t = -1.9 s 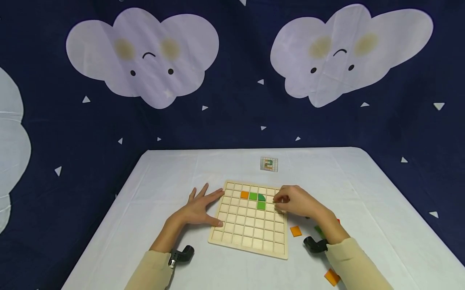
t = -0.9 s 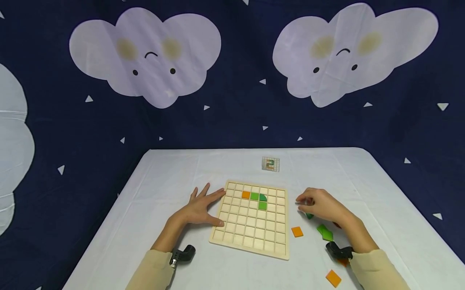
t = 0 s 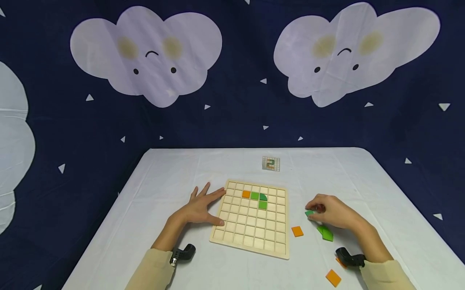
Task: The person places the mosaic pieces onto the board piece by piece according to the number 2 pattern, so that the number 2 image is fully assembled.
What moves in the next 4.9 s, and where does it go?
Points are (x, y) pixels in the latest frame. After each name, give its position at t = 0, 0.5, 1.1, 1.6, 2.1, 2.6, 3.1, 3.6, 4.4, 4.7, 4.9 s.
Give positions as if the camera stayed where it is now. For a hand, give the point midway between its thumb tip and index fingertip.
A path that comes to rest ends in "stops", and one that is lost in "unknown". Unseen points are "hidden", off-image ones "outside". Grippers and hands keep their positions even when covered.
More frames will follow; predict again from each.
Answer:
dark green quarter-circle tile: (310, 213) (310, 216) (307, 215) (299, 215) (291, 212) (284, 211) (278, 210) (270, 210) (262, 212) stops
right hand: (308, 214) (309, 217) (305, 218) (298, 217) (290, 215) (283, 214) (276, 213) (269, 213) (261, 215) stops

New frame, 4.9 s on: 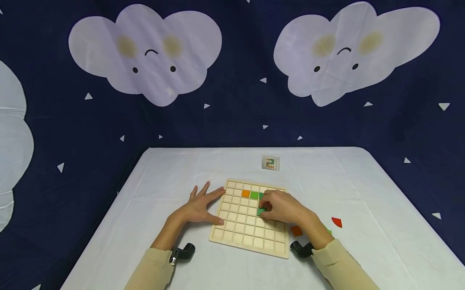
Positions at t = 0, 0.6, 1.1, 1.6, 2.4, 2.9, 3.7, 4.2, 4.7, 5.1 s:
right hand: (261, 214) (261, 214) (270, 213) (279, 213) (296, 216) (302, 220) (315, 230) (322, 235) (325, 235) (326, 234)

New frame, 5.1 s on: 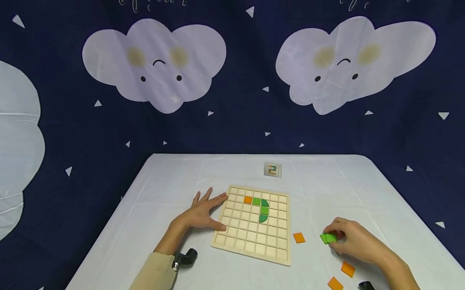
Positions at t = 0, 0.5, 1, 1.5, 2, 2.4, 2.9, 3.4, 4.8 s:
light green square tile: (331, 238) (327, 234) (315, 231) (306, 227) (298, 223) (291, 220) (281, 218) (272, 218) (256, 215)
right hand: (329, 240) (324, 236) (312, 232) (303, 228) (295, 225) (288, 222) (279, 220) (270, 220) (254, 218)

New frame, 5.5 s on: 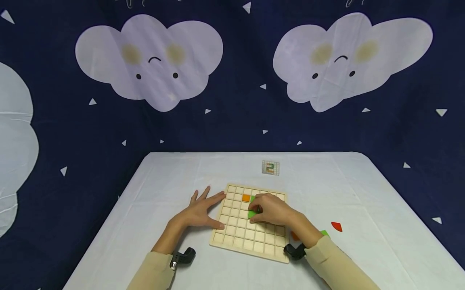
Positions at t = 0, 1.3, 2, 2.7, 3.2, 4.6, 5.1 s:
right hand: (250, 218) (274, 210) (287, 214) (304, 210) (318, 211) (334, 228) (337, 228)

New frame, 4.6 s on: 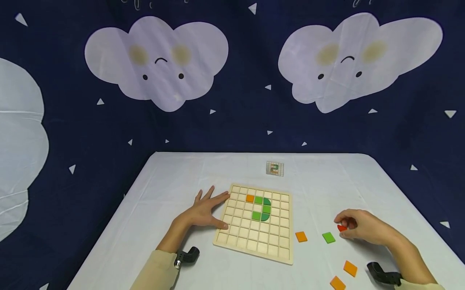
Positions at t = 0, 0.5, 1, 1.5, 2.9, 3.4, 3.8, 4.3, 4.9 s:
red quarter-circle tile: (342, 228) (342, 230) (337, 227) (331, 225) (299, 213) (288, 211) (282, 210) (276, 210) (269, 211)
right hand: (339, 230) (342, 230) (336, 228) (332, 226) (299, 215) (288, 214) (282, 214) (277, 213) (269, 214)

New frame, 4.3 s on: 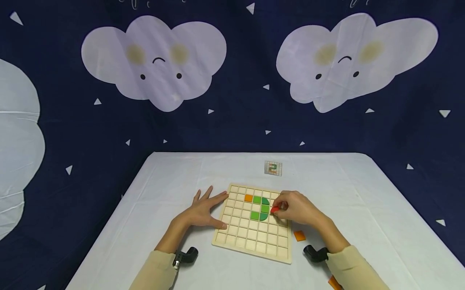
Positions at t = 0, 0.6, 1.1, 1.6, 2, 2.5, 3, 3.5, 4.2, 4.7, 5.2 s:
red quarter-circle tile: (275, 209) (267, 210) (260, 211) (253, 211) (249, 212) stops
right hand: (275, 212) (268, 214) (259, 215) (253, 214) (248, 215) (245, 217) (246, 218) (248, 215) (258, 211) (267, 210) (278, 209)

